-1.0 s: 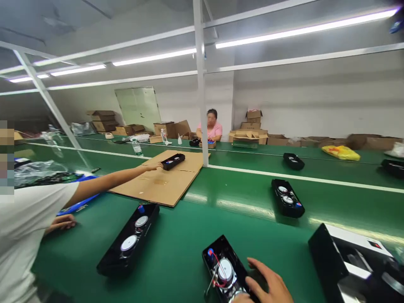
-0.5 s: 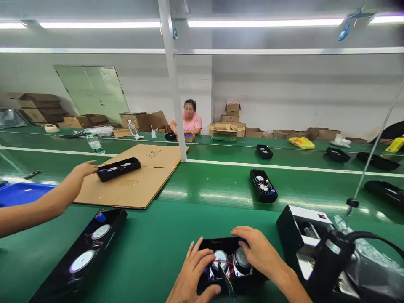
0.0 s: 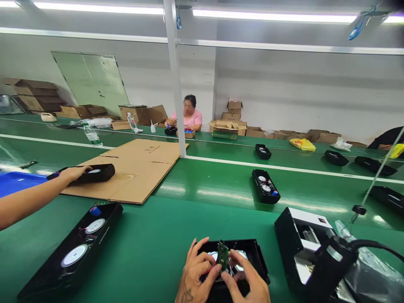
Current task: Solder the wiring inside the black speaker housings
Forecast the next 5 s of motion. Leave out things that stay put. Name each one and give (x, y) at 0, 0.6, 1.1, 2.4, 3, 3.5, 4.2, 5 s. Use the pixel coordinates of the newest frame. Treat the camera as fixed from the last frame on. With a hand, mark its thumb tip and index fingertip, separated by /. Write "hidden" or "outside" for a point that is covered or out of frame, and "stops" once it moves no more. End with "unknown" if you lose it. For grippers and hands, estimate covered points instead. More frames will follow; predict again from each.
black speaker housing: (232, 268) (231, 268) (231, 268) (226, 252) (228, 251) (229, 250) (228, 256) (228, 263)
black corded electric screwdriver: (330, 266) (330, 266) (330, 266) (330, 266) (330, 266) (330, 266) (330, 266) outside
left hand: (216, 264)/(212, 280) (213, 289)/(217, 277) (205, 290)/(213, 280) (217, 273)/(208, 255) (218, 268)/(209, 257) (219, 267)/(207, 255) (215, 285)/(214, 273) (212, 281)/(212, 280)
right hand: (223, 265)/(225, 251) (231, 279)/(220, 285) (233, 286)/(217, 288) (226, 268)/(219, 254) (223, 269)/(215, 253) (224, 265)/(219, 257) (239, 267)/(227, 249) (342, 276)/(353, 274)

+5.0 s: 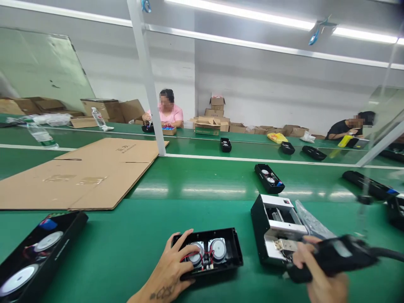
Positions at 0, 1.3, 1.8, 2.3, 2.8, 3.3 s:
black speaker housing: (207, 252) (215, 256) (216, 256) (219, 251) (216, 253) (215, 253)
black corded electric screwdriver: (331, 257) hidden (240, 247) (291, 246) (354, 245) (312, 238)
left hand: (192, 272)/(191, 271) (211, 276)/(215, 269) (214, 277)/(219, 267) (212, 269)/(220, 262) (199, 281)/(200, 269) (221, 280)/(223, 259)

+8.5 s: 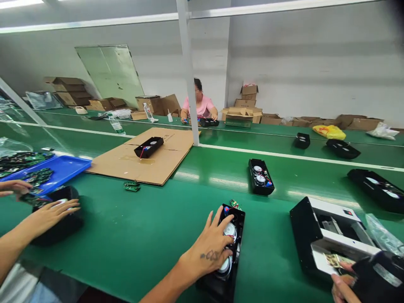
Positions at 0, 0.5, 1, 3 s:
black speaker housing: (224, 251) (226, 255) (223, 254) (233, 255)
black corded electric screwdriver: hidden hidden (318, 278) (266, 229)
left hand: (229, 250)/(234, 247) (235, 247)/(233, 251) (235, 244)/(238, 253) (239, 251)/(241, 242)

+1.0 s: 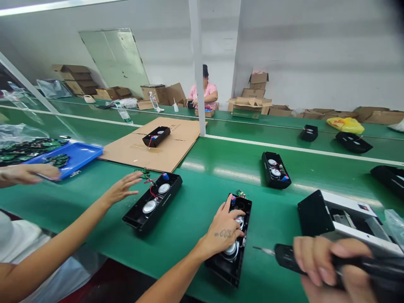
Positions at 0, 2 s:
black speaker housing: (230, 239) (239, 240)
black corded electric screwdriver: (335, 266) (276, 218)
left hand: (242, 231)/(244, 239) (245, 237)/(247, 229)
right hand: (354, 267)/(339, 259) (250, 213)/(258, 219)

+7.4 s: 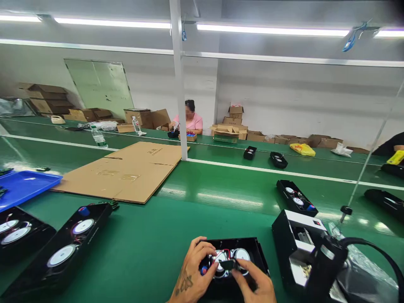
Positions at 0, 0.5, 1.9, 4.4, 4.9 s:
black speaker housing: (234, 268) (234, 272) (230, 247) hidden hidden
black corded electric screwdriver: (324, 266) (324, 266) (324, 266) outside (341, 261)
left hand: (214, 261)/(216, 261) (208, 261)/(214, 266) (220, 262)/(212, 250) unknown
right hand: (235, 264)/(231, 260) (233, 278)/(222, 275) (228, 260)/(221, 250) (382, 275)/(391, 275) (323, 257)/(322, 254)

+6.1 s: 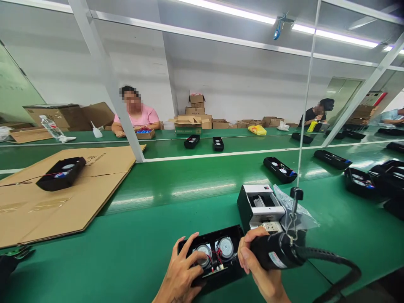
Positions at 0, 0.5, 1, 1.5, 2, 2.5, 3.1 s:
black corded electric screwdriver: (287, 258) (269, 264) (285, 250) (305, 217) (286, 244) (236, 246) (229, 244)
left hand: (204, 274)/(202, 275) (201, 274)/(202, 273) (196, 273)/(200, 270) (197, 272)/(200, 269) (203, 278)/(202, 273) (206, 279)/(209, 269) (207, 280)/(212, 265)

